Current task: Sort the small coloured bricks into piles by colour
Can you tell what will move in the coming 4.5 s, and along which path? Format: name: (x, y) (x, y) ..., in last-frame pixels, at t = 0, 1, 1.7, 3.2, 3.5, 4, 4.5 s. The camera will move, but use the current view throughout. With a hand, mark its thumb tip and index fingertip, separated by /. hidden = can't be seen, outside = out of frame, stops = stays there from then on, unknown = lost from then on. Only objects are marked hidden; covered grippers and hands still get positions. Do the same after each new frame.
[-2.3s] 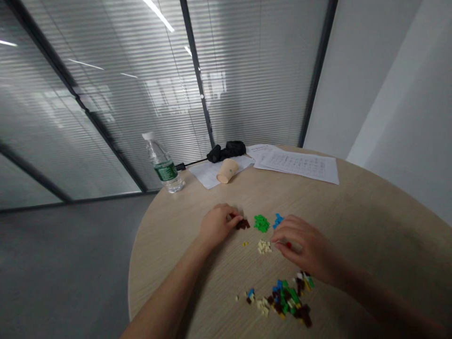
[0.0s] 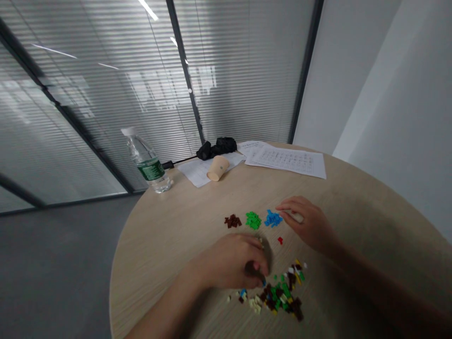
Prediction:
small blue brick: (264, 283) (263, 238) (277, 214) hidden hidden hidden hidden
small blue brick: (243, 292) (243, 292) (243, 292) (245, 290) (245, 284) (246, 274) (247, 264)
left hand: (259, 284)/(267, 285) (260, 242)/(260, 243) (253, 260)/(254, 259) (239, 296)/(249, 293) (241, 297)/(249, 295) (241, 297)/(249, 296) (248, 267)/(249, 267)
right hand: (281, 211)/(276, 213) (261, 242)/(264, 239) (282, 216)/(276, 217) (277, 216)/(275, 219) (277, 217)/(274, 221) stops

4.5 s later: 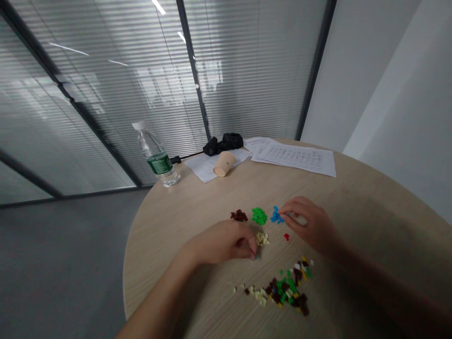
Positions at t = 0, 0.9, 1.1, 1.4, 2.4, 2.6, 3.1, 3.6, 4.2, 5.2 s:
small blue brick: (253, 257) (285, 211) hidden hidden hidden hidden hidden hidden hidden hidden
small green brick: (281, 272) (281, 272) (281, 272) (281, 272) (281, 272) (281, 272) hidden hidden (258, 216) hidden
left hand: (253, 260)/(255, 261) (270, 236)/(271, 236) (269, 240)/(270, 242) (269, 239)/(269, 241) (265, 244)/(268, 247) (266, 260)/(271, 262) (257, 252)/(261, 257) (255, 231)/(256, 234) (247, 223)/(248, 226) (267, 265)/(272, 269)
right hand: (283, 215)/(280, 219) (287, 213)/(286, 212) (287, 214)/(285, 214) (283, 215)/(279, 216) (275, 218)/(269, 216) (278, 217)/(273, 216) (283, 268)/(282, 277) (277, 234)/(277, 242) (260, 214)/(260, 219) (290, 267)/(286, 274)

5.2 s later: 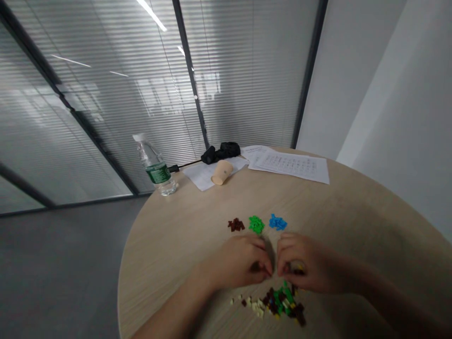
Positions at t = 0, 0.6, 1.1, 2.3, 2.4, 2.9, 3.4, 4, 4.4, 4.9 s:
small green brick: hidden (273, 261) (269, 238) hidden hidden hidden hidden hidden hidden hidden
small green brick: hidden hidden hidden hidden hidden (285, 289) (283, 283) (274, 241) (252, 220) hidden
left hand: (266, 275)/(271, 280) (275, 266)/(270, 260) (268, 239)/(266, 240) (258, 232)/(258, 230) (261, 235)/(261, 235) (262, 237)/(263, 239) (262, 238)/(264, 240) (274, 242)/(271, 247) (248, 220)/(248, 223) (249, 221)/(249, 224)
right hand: (288, 277)/(284, 284) (276, 260)/(277, 266) (273, 238)/(274, 241) (293, 286)/(288, 293) (293, 288)/(289, 296) (292, 289)/(289, 292) (290, 283)/(285, 283) (277, 243)/(273, 244) (283, 230)/(276, 229) (282, 231)/(276, 232)

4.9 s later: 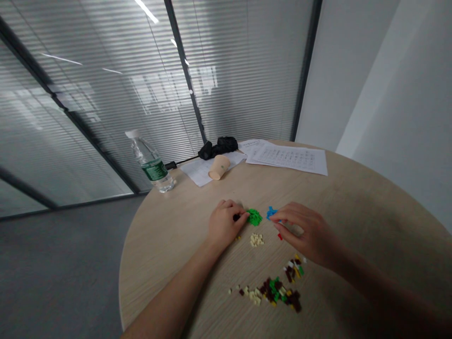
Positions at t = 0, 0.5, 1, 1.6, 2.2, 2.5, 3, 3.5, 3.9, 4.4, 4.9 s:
small green brick: (301, 269) (301, 269) (301, 269) (301, 269) (300, 269) (300, 268) (270, 234) (249, 211) hidden hidden hidden
left hand: (247, 214)/(246, 217) (246, 215)/(247, 214) (246, 216)/(247, 215) (251, 221)/(252, 223) (254, 224)/(255, 226) (255, 224)/(256, 227) (278, 240)/(277, 247) (247, 210)/(250, 211) (250, 213)/(253, 211) (250, 216)/(254, 211) (249, 217)/(251, 213)
right hand: (277, 222)/(272, 224) (279, 227)/(277, 232) (303, 256)/(299, 261) (312, 271)/(306, 272) (309, 271)/(303, 268) (312, 268)/(306, 271) (280, 241)/(281, 244) (278, 227)/(270, 225) (279, 227)/(271, 224) (279, 227)/(273, 228) (286, 246)/(286, 252)

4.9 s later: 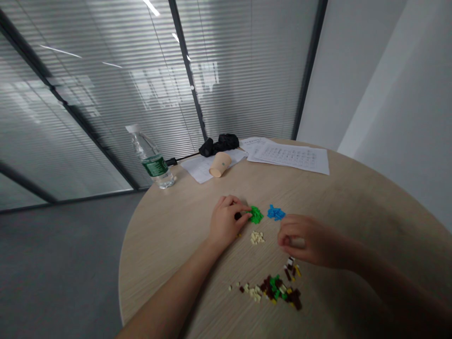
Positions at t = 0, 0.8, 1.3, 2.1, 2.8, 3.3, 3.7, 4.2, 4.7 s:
small brown brick: (292, 254) (292, 252) (263, 233) (233, 212) hidden hidden hidden hidden hidden
small white brick: hidden hidden (292, 257) (292, 257) (292, 257) (290, 257) (287, 242) (285, 233) (269, 238)
left hand: (249, 215)/(252, 211) (255, 216)/(257, 217) (275, 239)/(275, 244) (231, 211)/(234, 212) (247, 222)/(248, 217) (242, 221)/(245, 222) (240, 218)/(243, 221) (248, 215)/(248, 217) (273, 242)/(272, 239)
right hand: (286, 244)/(286, 250) (293, 246)/(293, 253) (274, 236)/(275, 241) (283, 235)/(284, 240) (300, 255)/(294, 261) (297, 256)/(296, 261) (291, 241)/(289, 245) (287, 232)/(286, 236) (269, 243)/(274, 230)

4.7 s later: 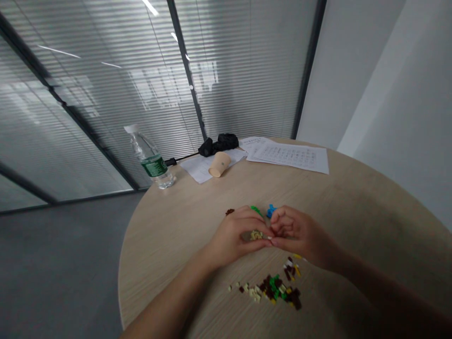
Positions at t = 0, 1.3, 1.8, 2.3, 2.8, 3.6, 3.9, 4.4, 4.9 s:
small white brick: (269, 238) (225, 240) hidden hidden hidden (225, 242) hidden hidden hidden
small yellow brick: (297, 256) (297, 256) (297, 256) (297, 256) (297, 256) (289, 245) (282, 238) (272, 244) (241, 234)
left hand: (273, 242)/(272, 238) (221, 242)/(224, 242) (230, 237)/(235, 234) (237, 237)/(242, 239) (238, 237)/(241, 241) (220, 247)/(222, 242) (224, 237)/(226, 236) (270, 246)/(266, 247) (237, 234)/(241, 235)
right hand: (269, 242)/(274, 230) (278, 227)/(275, 225) (279, 224)/(277, 222) (280, 224)/(277, 223) (287, 236)/(287, 240) (293, 243)/(296, 250) (289, 239)/(287, 245) (275, 244)/(277, 242) (274, 235)/(272, 233)

